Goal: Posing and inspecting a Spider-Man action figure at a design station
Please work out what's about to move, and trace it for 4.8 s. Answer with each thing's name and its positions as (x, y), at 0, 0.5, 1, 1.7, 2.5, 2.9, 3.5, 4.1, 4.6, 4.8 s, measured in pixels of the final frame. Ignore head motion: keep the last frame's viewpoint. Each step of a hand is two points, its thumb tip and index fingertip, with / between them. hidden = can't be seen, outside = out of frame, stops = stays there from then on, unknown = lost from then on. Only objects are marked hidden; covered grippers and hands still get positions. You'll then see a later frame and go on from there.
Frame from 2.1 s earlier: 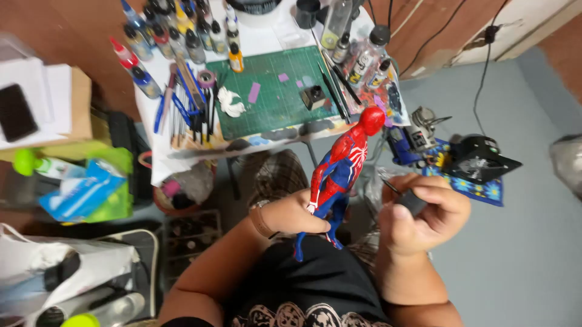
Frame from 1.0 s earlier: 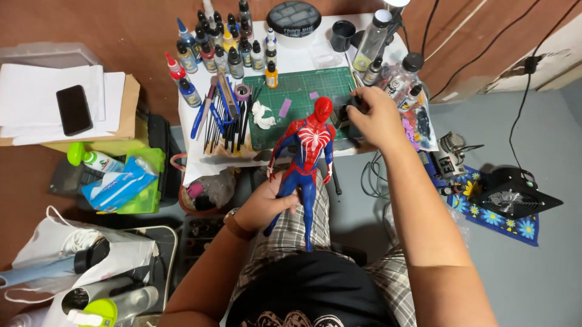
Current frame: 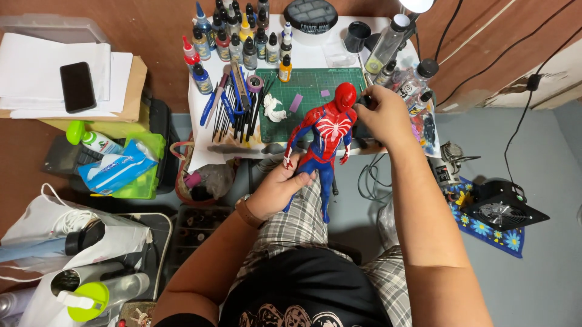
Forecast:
red and blue Spider-Man figure: (324, 147) (325, 154) (345, 177) (364, 183) (361, 187) (363, 189) stops
black bottle cap with brush applicator: (367, 101) (390, 98) (513, 216) (421, 257) (408, 250) (404, 248) (401, 247) (405, 250) (405, 257) (401, 256)
left hand: (309, 173)/(316, 162) (315, 179)/(317, 160) (323, 191)/(326, 170) (334, 189)/(333, 172) (325, 185)/(334, 173) (330, 190)/(332, 173) (332, 190)/(334, 173) (328, 189)/(334, 174) (323, 185)/(337, 174) (333, 190)/(335, 173)
right hand: (357, 108)/(361, 98) (383, 103)/(389, 91) (507, 225)/(522, 208) (400, 260)/(427, 245) (392, 249)/(414, 240) (387, 247)/(410, 238) (385, 244)/(405, 238) (386, 248)/(408, 239) (389, 255)/(412, 249) (386, 255)/(408, 250)

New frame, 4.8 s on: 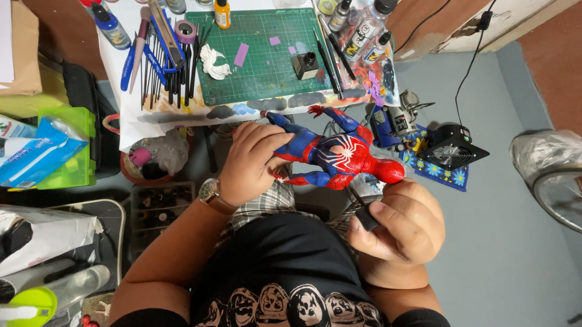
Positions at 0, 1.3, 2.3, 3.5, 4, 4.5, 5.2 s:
left hand: (292, 154)/(292, 134) (296, 160)/(293, 135) (300, 162)/(297, 143) stops

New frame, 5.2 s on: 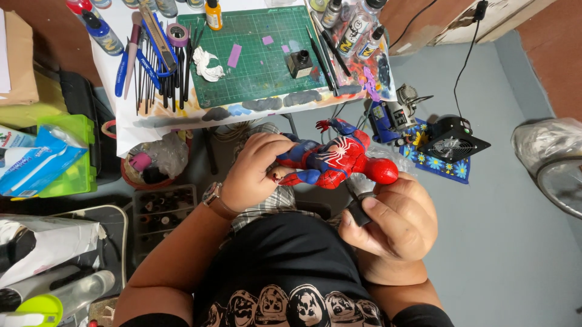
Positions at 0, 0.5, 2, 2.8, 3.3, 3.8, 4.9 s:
red and blue Spider-Man figure: (325, 158) (324, 158) (313, 137) (312, 133) (327, 149) (330, 151) (332, 152)
black bottle cap with brush applicator: (360, 212) (361, 212) (388, 217) (387, 197) (375, 197) (368, 197) (367, 197)
right hand: (344, 213)/(366, 204) (345, 212)/(367, 203) (372, 222)/(398, 206) (367, 202)/(390, 185) (355, 199)/(378, 185) (350, 198)/(371, 186) (352, 198)/(372, 187)

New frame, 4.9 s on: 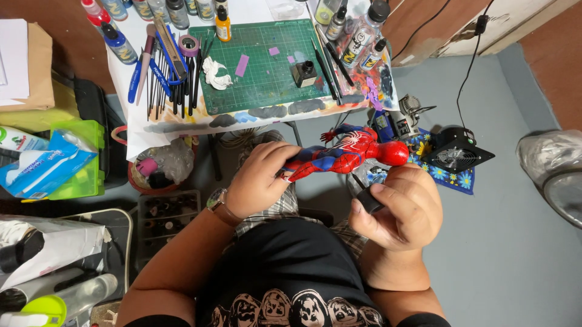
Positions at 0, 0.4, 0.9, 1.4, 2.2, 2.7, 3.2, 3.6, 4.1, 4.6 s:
red and blue Spider-Man figure: (335, 156) (335, 156) (335, 157) (334, 155) (333, 156) (333, 158) (331, 161) (304, 133) (263, 100) (224, 59)
black bottle cap with brush applicator: (369, 200) (369, 201) (367, 200) (378, 201) (395, 181) (394, 181) (396, 187) (403, 189) (416, 224) hidden
left hand: (297, 166)/(302, 152) (297, 165)/(302, 152) (297, 166)/(301, 151) (301, 170)/(302, 152) (297, 181)/(296, 156) (299, 185)/(300, 159) (299, 184)/(309, 163) (280, 160)/(288, 149) (255, 130)/(260, 103) (225, 94)/(218, 88)
right hand: (354, 201)/(373, 190) (354, 201)/(374, 189) (352, 202)/(370, 192) (360, 203)/(381, 189) (379, 187)/(398, 169) (377, 185)/(398, 167) (377, 193)/(400, 173) (392, 193)/(410, 177) (393, 233)/(428, 209) (422, 315)/(409, 315)

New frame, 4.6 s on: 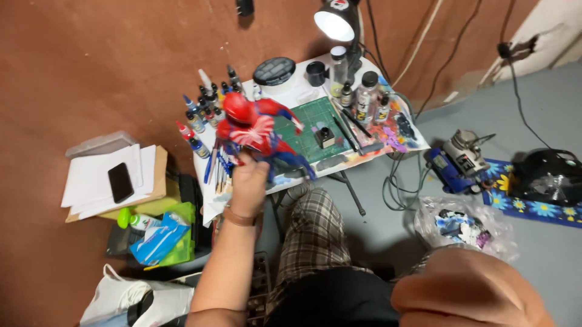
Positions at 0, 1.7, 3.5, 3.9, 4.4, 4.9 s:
red and blue Spider-Man figure: (258, 144) (156, 57) (232, 117) (243, 133) (275, 178) (282, 184)
black bottle cap with brush applicator: hidden hidden (438, 226) (434, 221) (372, 148) (326, 124)
left hand: (262, 166)/(256, 164) (174, 91)/(154, 79) (240, 151)/(236, 140) (243, 164)/(244, 147) (273, 200)/(276, 187) (277, 206)/(280, 191)

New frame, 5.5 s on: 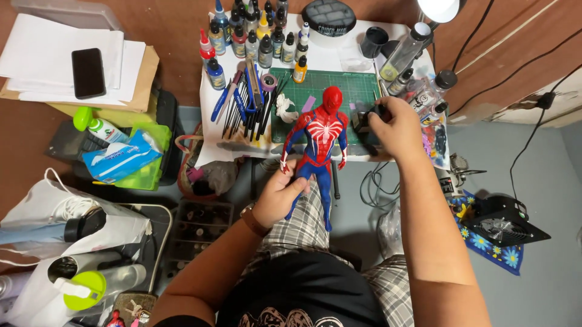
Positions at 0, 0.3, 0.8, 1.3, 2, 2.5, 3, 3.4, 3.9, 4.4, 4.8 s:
red and blue Spider-Man figure: (320, 148) (321, 143) (356, 150) (384, 167) (393, 178) (395, 179) stops
black bottle cap with brush applicator: (381, 111) (394, 105) (448, 207) (424, 226) (405, 233) stops
left hand: (306, 177)/(311, 163) (306, 177)/(312, 164) (342, 203)/(341, 183) (359, 224)/(361, 202) (369, 232)/(368, 214) (374, 234)/(372, 215) stops
right hand: (371, 116)/(376, 104) (391, 112)/(397, 99) (438, 216)/(452, 198) (414, 232)/(431, 219) (391, 230)/(418, 223) (390, 229)/(415, 224) (387, 229)/(413, 223) stops

